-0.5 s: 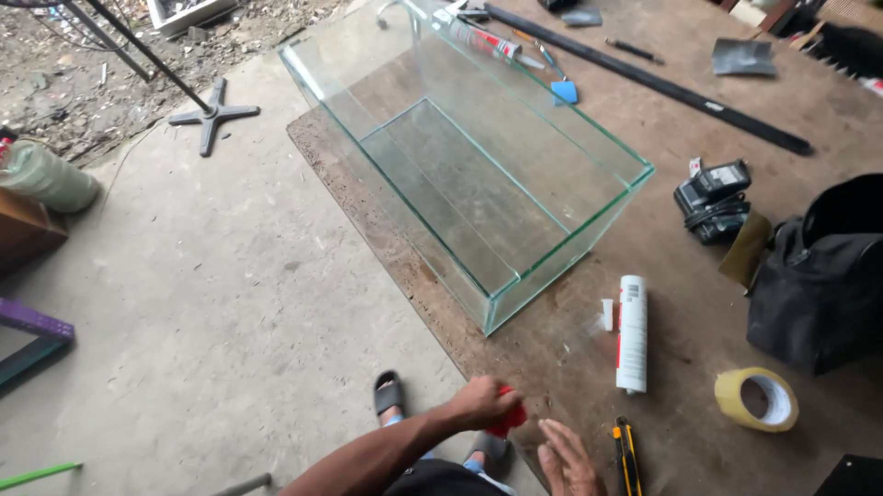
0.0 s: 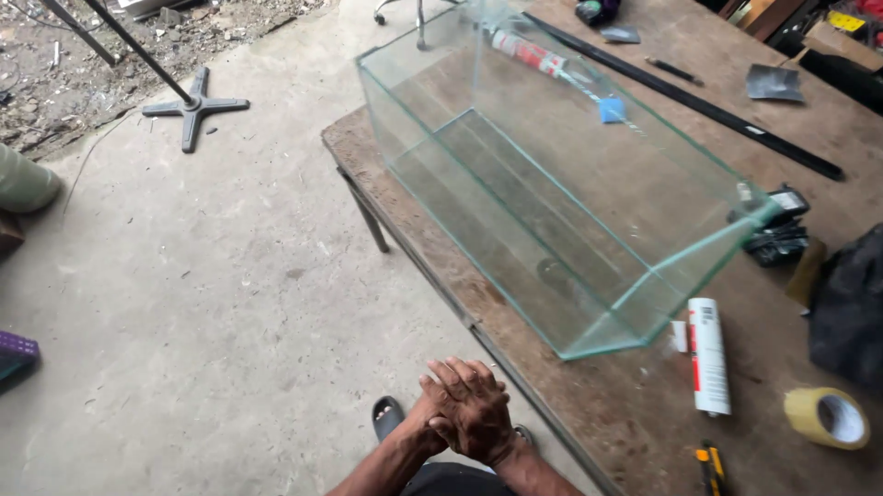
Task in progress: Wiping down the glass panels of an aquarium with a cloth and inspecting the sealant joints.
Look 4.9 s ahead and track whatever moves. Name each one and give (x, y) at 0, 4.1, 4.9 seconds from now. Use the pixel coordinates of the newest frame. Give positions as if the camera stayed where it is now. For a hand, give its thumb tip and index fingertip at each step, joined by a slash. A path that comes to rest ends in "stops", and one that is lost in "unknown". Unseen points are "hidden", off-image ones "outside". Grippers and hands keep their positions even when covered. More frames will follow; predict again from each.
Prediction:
red cloth: hidden (404, 7) outside
left hand: (483, 404)/(482, 379) outside/(402, 17) outside/(437, 8)
right hand: (432, 425)/(422, 378) (413, 6)/(418, 13) outside

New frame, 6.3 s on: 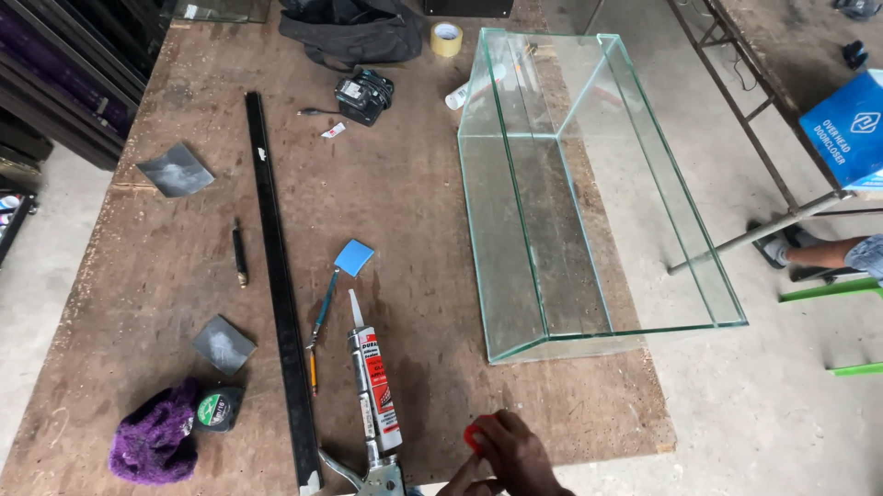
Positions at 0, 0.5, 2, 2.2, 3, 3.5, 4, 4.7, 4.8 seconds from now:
red cloth: (477, 435) (624, 419) (536, 71) stops
right hand: (476, 436)/(474, 437) (653, 431)/(624, 372) (515, 41)/(515, 56) (512, 46)/(513, 59) (512, 47)/(512, 57) (512, 48)/(512, 59) (511, 51)/(514, 60) (516, 44)/(521, 64) (522, 37)/(525, 63)

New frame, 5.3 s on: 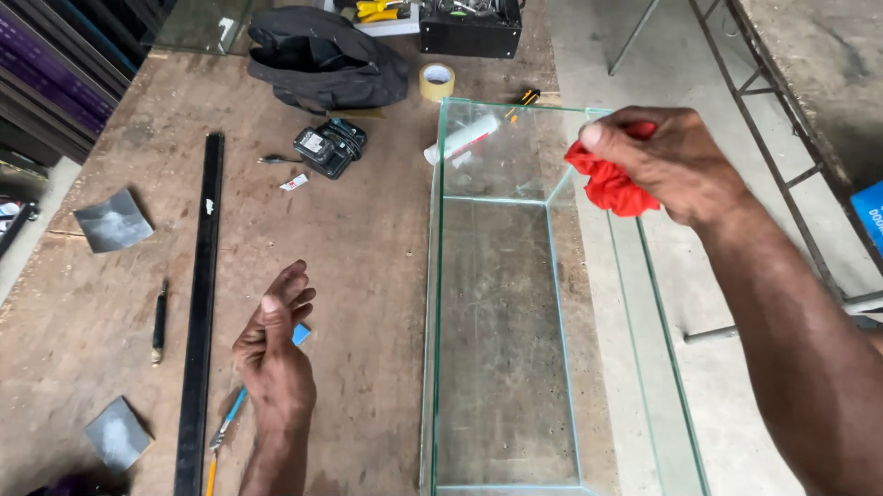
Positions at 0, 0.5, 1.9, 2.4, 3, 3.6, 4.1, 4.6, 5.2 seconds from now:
red cloth: (614, 176) (563, 193) (541, 162) (754, 478) outside outside outside outside outside
left hand: (273, 299)/(310, 284) (416, 379)/(402, 343) (391, 373)/(382, 342) outside/(358, 453) outside outside outside outside outside/(393, 495)
right hand: (582, 139)/(585, 146) (566, 168)/(543, 130) (531, 141)/(504, 125) (693, 431)/(640, 390) outside outside outside/(482, 476) outside/(486, 486) outside

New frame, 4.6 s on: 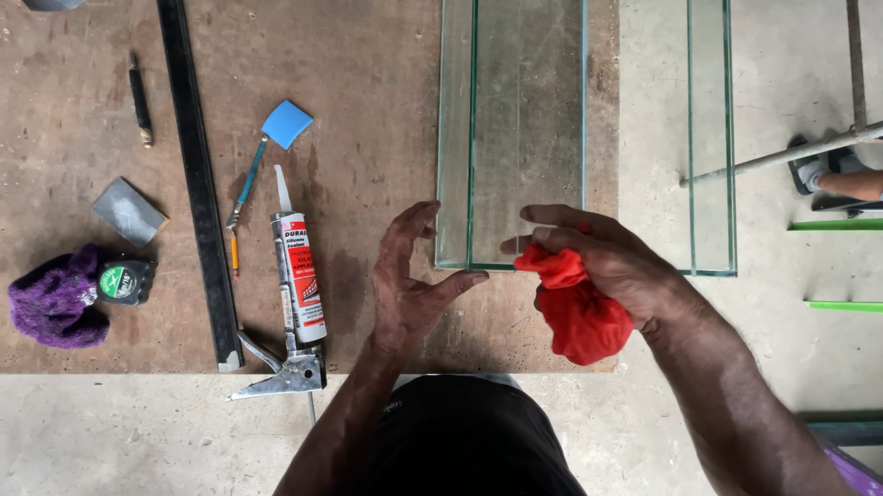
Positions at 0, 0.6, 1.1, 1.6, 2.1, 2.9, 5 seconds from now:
red cloth: (578, 306) (570, 288) (567, 288) (581, 271) (581, 271) (562, 404) (706, 42)
left hand: (485, 274)/(434, 211) (485, 274)/(433, 209) (483, 272)/(432, 209) (481, 275)/(429, 211) (481, 275)/(430, 213) (432, 310)/(421, 290) (723, 30)/(721, 45)
right hand: (546, 233)/(521, 214) (522, 238)/(515, 250) (524, 232)/(510, 222) (529, 222)/(486, 201) (528, 225)/(487, 204) (542, 352)/(526, 328) (683, 40)/(661, 65)

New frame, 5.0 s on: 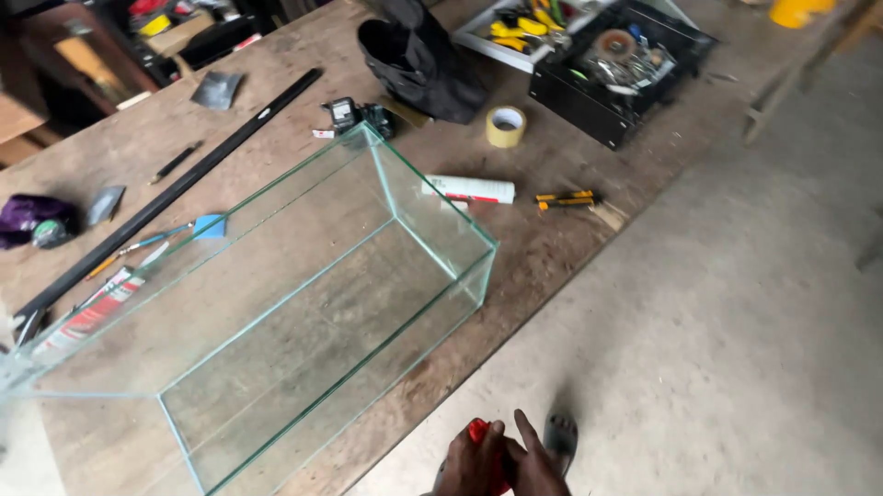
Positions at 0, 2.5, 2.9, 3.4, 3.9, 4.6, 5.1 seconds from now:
red cloth: (479, 434) hidden (443, 157) (423, 162) (409, 160) (411, 168) (408, 155)
right hand: (527, 421)/(500, 423) (427, 115)/(400, 122) (396, 91)/(368, 88) (393, 92)/(365, 85) (396, 97)/(368, 83) (397, 103)/(369, 87) (369, 106)/(350, 99)

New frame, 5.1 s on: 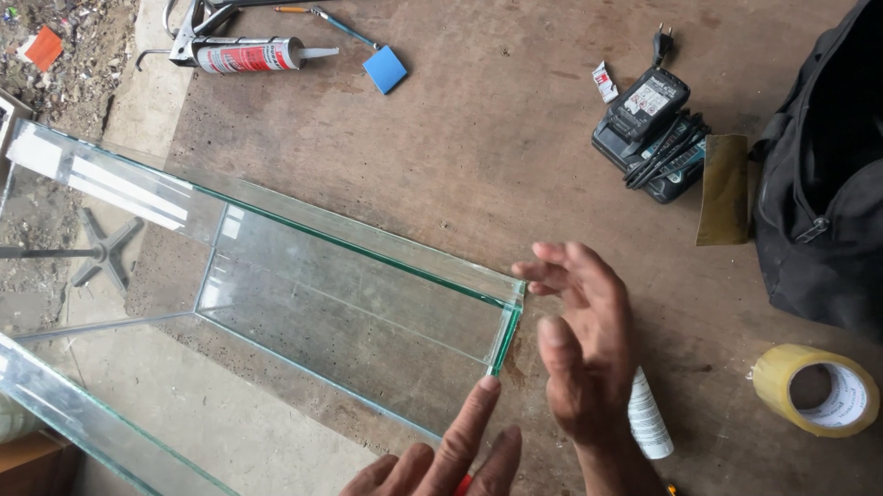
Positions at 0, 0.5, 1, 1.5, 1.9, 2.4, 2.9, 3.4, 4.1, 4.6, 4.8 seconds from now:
red cloth: (464, 484) (464, 470) (464, 464) (462, 462) (459, 459) (462, 471) (458, 474) (458, 475) (380, 457) outside outside
left hand: (489, 447)/(505, 421) (474, 427)/(434, 433) (433, 400)/(429, 433) (454, 413)/(429, 433) (479, 430)/(427, 432) (463, 426)/(438, 419) (509, 485)/(448, 421) (506, 483)/(448, 418) (434, 466)/(384, 407) outside outside
right hand: (554, 325)/(570, 251) (499, 316)/(512, 242) (500, 318)/(516, 238) (500, 316)/(515, 235) (500, 318)/(513, 234) (588, 372)/(582, 294) (554, 418)/(550, 332) (548, 443)/(540, 361) (632, 434)/(604, 371) (547, 491)/(528, 460) outside/(508, 479)

